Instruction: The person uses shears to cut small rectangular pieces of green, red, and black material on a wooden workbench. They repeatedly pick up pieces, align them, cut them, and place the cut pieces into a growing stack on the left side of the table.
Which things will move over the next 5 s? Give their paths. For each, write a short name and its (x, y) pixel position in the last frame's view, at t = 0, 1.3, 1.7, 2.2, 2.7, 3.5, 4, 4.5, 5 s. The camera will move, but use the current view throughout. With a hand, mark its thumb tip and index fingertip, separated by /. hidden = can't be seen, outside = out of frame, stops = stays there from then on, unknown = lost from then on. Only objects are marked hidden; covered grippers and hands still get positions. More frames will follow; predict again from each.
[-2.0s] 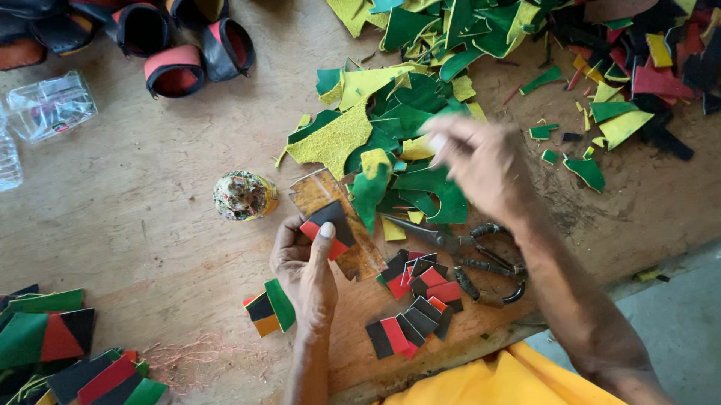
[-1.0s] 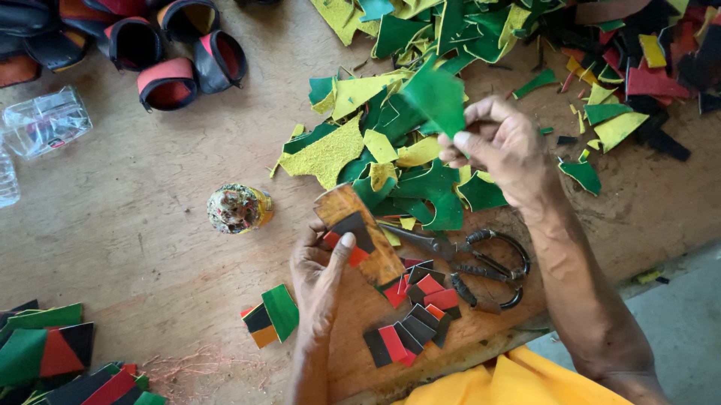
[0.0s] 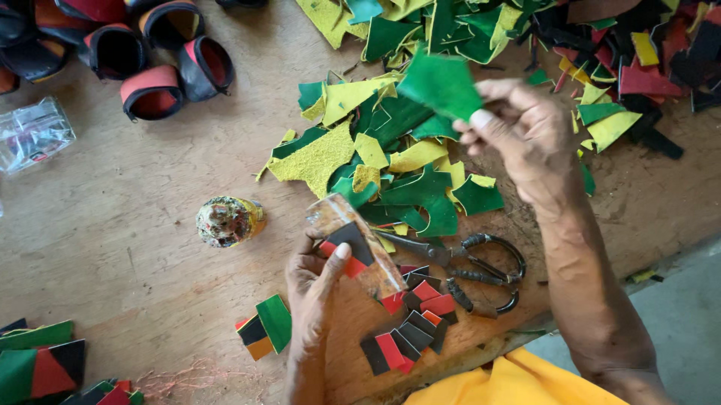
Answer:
stained rectangular template plate: (355, 245) (354, 241) (348, 240) (327, 241) (321, 243) (334, 239) (342, 242) (344, 247) (349, 244)
red and black angled patch: (346, 250) (346, 246) (341, 243) (320, 246) (314, 247) (325, 242) (334, 247) stops
broad green leather scrap: (440, 85) (480, 100) (467, 121) hidden hidden hidden hidden hidden hidden
large yellow leather scrap: (318, 160) (318, 160) (318, 160) (318, 160) (323, 169) (341, 155) stops
triangular green leather piece: hidden hidden hidden hidden hidden (381, 181) (383, 179) (389, 207) (367, 232)
left hand: (345, 252)/(336, 228) (346, 244)/(338, 225) (339, 245)/(329, 227) (313, 245)/(299, 235) (309, 244)/(298, 227) (323, 240)/(309, 227) (333, 244)/(321, 231) (335, 247)/(323, 232) (339, 246)/(326, 231)
right hand: (475, 118)/(469, 95) (501, 141)/(487, 126) (503, 142)/(490, 135) (396, 160)/(398, 133) (356, 174)/(331, 150) (429, 165)/(411, 146) (400, 180)/(402, 164) (412, 202)/(404, 191) (387, 227)/(380, 215)

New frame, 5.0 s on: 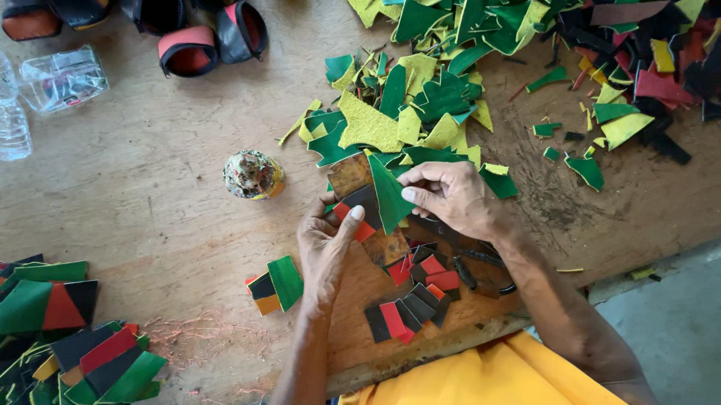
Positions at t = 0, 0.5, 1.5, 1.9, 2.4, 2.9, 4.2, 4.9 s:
black-handled metal shears: (464, 252) (464, 252) (459, 236) (472, 241) (464, 222) (435, 229) (441, 229) (447, 229)
stained rectangular template plate: (367, 209) (367, 213) (369, 208) (371, 219) (385, 233) (401, 240) hidden (354, 185)
red and black angled patch: (357, 214) (357, 216) hidden hidden (380, 226) hidden hidden hidden
triangular green leather piece: (389, 196) (386, 200) (380, 211) (374, 182) (385, 171) (399, 161) (416, 164) (425, 170)
left hand: (359, 210)/(346, 195) (359, 213)/(349, 195) (376, 219)/(352, 185) (365, 211)/(343, 203) (389, 193)/(371, 161) (402, 178)/(382, 147) (416, 185)/(399, 151) (424, 194)/(408, 159)
right hand: (407, 196)/(400, 185) (402, 199)/(401, 188) (471, 261)/(479, 221) (490, 265)/(500, 240) (461, 255)/(470, 240) (422, 262)/(434, 231) (419, 235)/(443, 221) (425, 230)/(444, 227)

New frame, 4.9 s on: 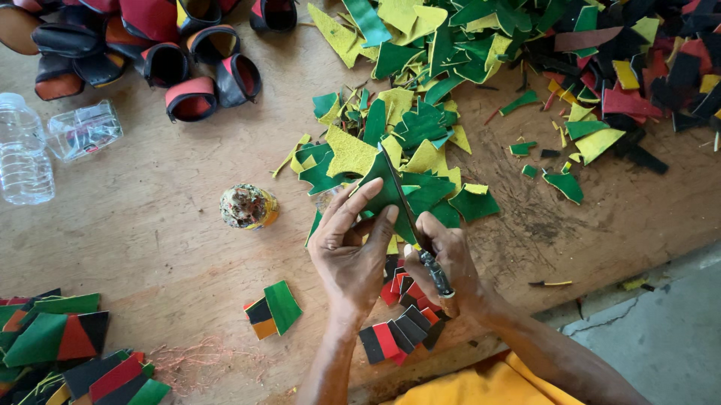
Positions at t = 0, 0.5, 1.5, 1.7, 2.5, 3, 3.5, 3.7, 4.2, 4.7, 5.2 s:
black-handled metal shears: (421, 245) (430, 234) (436, 179) (436, 179) (436, 179) (436, 179) (436, 179) (436, 179) (437, 183) (453, 183) (511, 191)
stained rectangular template plate: (329, 208) (339, 207) (348, 232) (348, 234) (350, 235) (348, 232) (345, 234) stops
triangular green leather piece: (385, 191) (400, 198) (417, 200) (410, 209) (373, 217) (369, 218) (367, 222) (366, 224) (367, 227) (370, 228) (373, 234)
left hand: (393, 213)/(376, 183) (404, 220)/(391, 190) (347, 235)/(316, 202) (351, 237)/(320, 202) (349, 230)/(345, 212) (343, 227)/(335, 209) (353, 232)/(341, 215) (355, 232)/(341, 212) (356, 233)/(316, 205) (360, 237)/(336, 201) (363, 242)/(339, 196)
right hand: (403, 248)/(421, 244) (397, 242)/(425, 233) (425, 210)/(432, 194) (409, 229)/(405, 206) (375, 224)/(374, 214) (374, 227)/(369, 212) (372, 228)/(371, 210) (371, 226)/(367, 219) (443, 218)/(457, 188) (466, 222)/(480, 196) (509, 220)/(515, 213)

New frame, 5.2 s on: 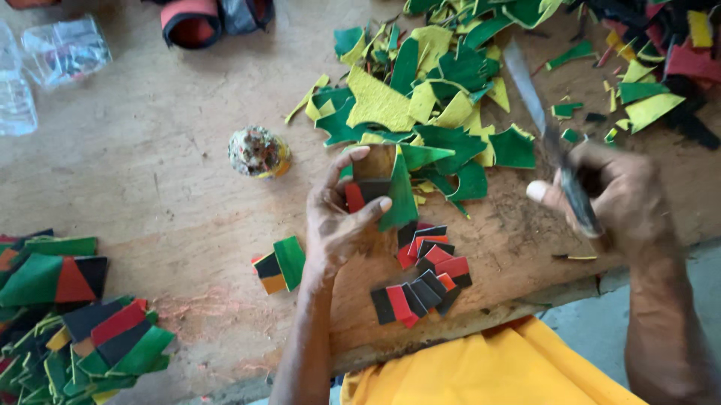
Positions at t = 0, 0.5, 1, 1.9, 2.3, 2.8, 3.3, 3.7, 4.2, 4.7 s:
black-handled metal shears: (560, 160) (507, 222) (501, 231) (501, 240) (516, 168) (520, 157) stops
stained rectangular template plate: (372, 200) (387, 219) (392, 227) (404, 231) (398, 194) (378, 198) stops
red and black angled patch: (367, 197) (378, 217) (386, 219) (392, 225) (383, 210) (376, 208) (340, 229) (292, 265) (276, 275) (267, 277)
triangular green leather piece: (400, 196) (410, 228) (413, 239) (419, 245) (407, 224) (400, 228) (364, 229) (309, 257) (286, 252) (282, 263)
left hand: (389, 205)/(365, 151) (400, 231)/(386, 165) (405, 236)/(382, 159) (413, 242)/(392, 169) (399, 220)/(375, 174) (389, 217)/(361, 196) (330, 243)/(315, 228) (290, 275)/(268, 260) (279, 268)/(252, 254) (367, 229)/(338, 196)
right hand: (549, 191)/(555, 184) (508, 244)/(508, 206) (509, 251)/(503, 221) (510, 263)/(512, 232) (514, 195)/(542, 181) (417, 220)/(392, 195) (364, 248)/(366, 240) (325, 290)/(314, 274) (370, 259)/(326, 246) (414, 235)/(395, 213)

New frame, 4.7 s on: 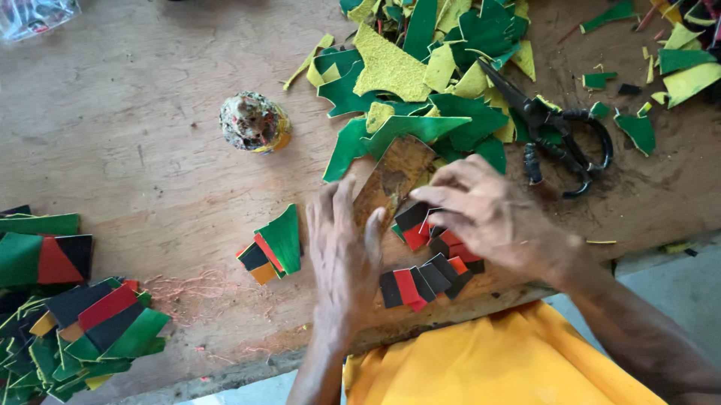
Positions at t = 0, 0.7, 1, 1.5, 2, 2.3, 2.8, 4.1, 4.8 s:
stained rectangular template plate: (390, 183) (394, 189) (410, 191) (423, 182) (432, 178) (433, 176) (439, 171) (372, 171) (387, 168)
red and black rectangular patch: (415, 224) (418, 204) (411, 195) (408, 181) (414, 177) (412, 173) (421, 171) (362, 169) (374, 170)
notched green leather scrap: (469, 119) (469, 119) (469, 119) (469, 119) (469, 119) (469, 119) (469, 119) (469, 119) (472, 139)
left hand: (381, 213)/(351, 177) (391, 205)/(380, 169) (407, 203)/(398, 175) (405, 192)/(399, 163) (379, 163)/(406, 161) (408, 180)/(404, 156) (415, 179)/(406, 154) (360, 174)/(352, 161) (372, 176)/(367, 160)
right hand: (431, 221)/(413, 196) (439, 187)/(429, 174) (453, 159)/(446, 144) (443, 171)/(436, 153) (437, 180)/(445, 152) (454, 160)/(445, 146) (447, 173)/(454, 148) (529, 106)/(529, 88) (503, 148)/(508, 124)

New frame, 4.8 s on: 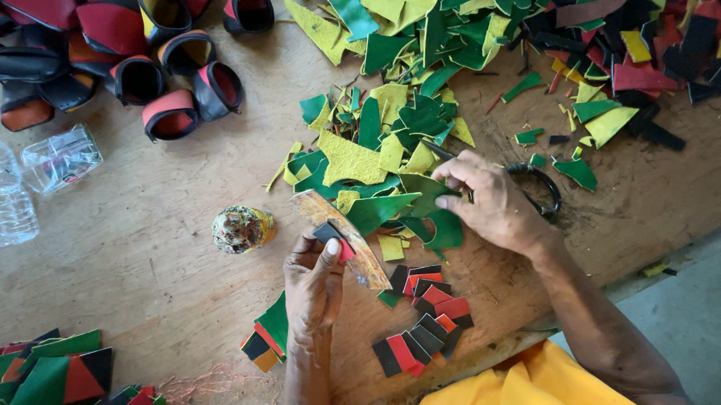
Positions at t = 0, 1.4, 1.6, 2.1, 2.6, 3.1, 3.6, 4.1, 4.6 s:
stained rectangular template plate: (341, 239) (355, 232) (352, 228) (355, 226) (360, 234) (361, 234) (362, 237) (357, 242) (359, 244)
red and black rectangular patch: (333, 241) (345, 236) (342, 235) (345, 231) (349, 236) (349, 236) (350, 238) stops
notched green leather scrap: (425, 194) (422, 132) (427, 133) (401, 205) (374, 212) (375, 213) (372, 218) (369, 222) (369, 224)
left hand: (334, 246)/(327, 233) (347, 239)/(342, 225) (345, 236)/(339, 223) (347, 236)/(338, 221) (352, 239)/(343, 223) (353, 238)/(343, 221) (358, 240)/(347, 224) (358, 241)/(344, 227) (359, 242)/(346, 230)
right hand: (440, 202)/(438, 183) (449, 150)/(442, 119) (456, 146)/(447, 121) (432, 212)/(429, 196) (398, 218)/(398, 206) (398, 219)/(398, 207) (396, 224)/(395, 210) (407, 200)/(397, 198) (391, 224)/(386, 211)

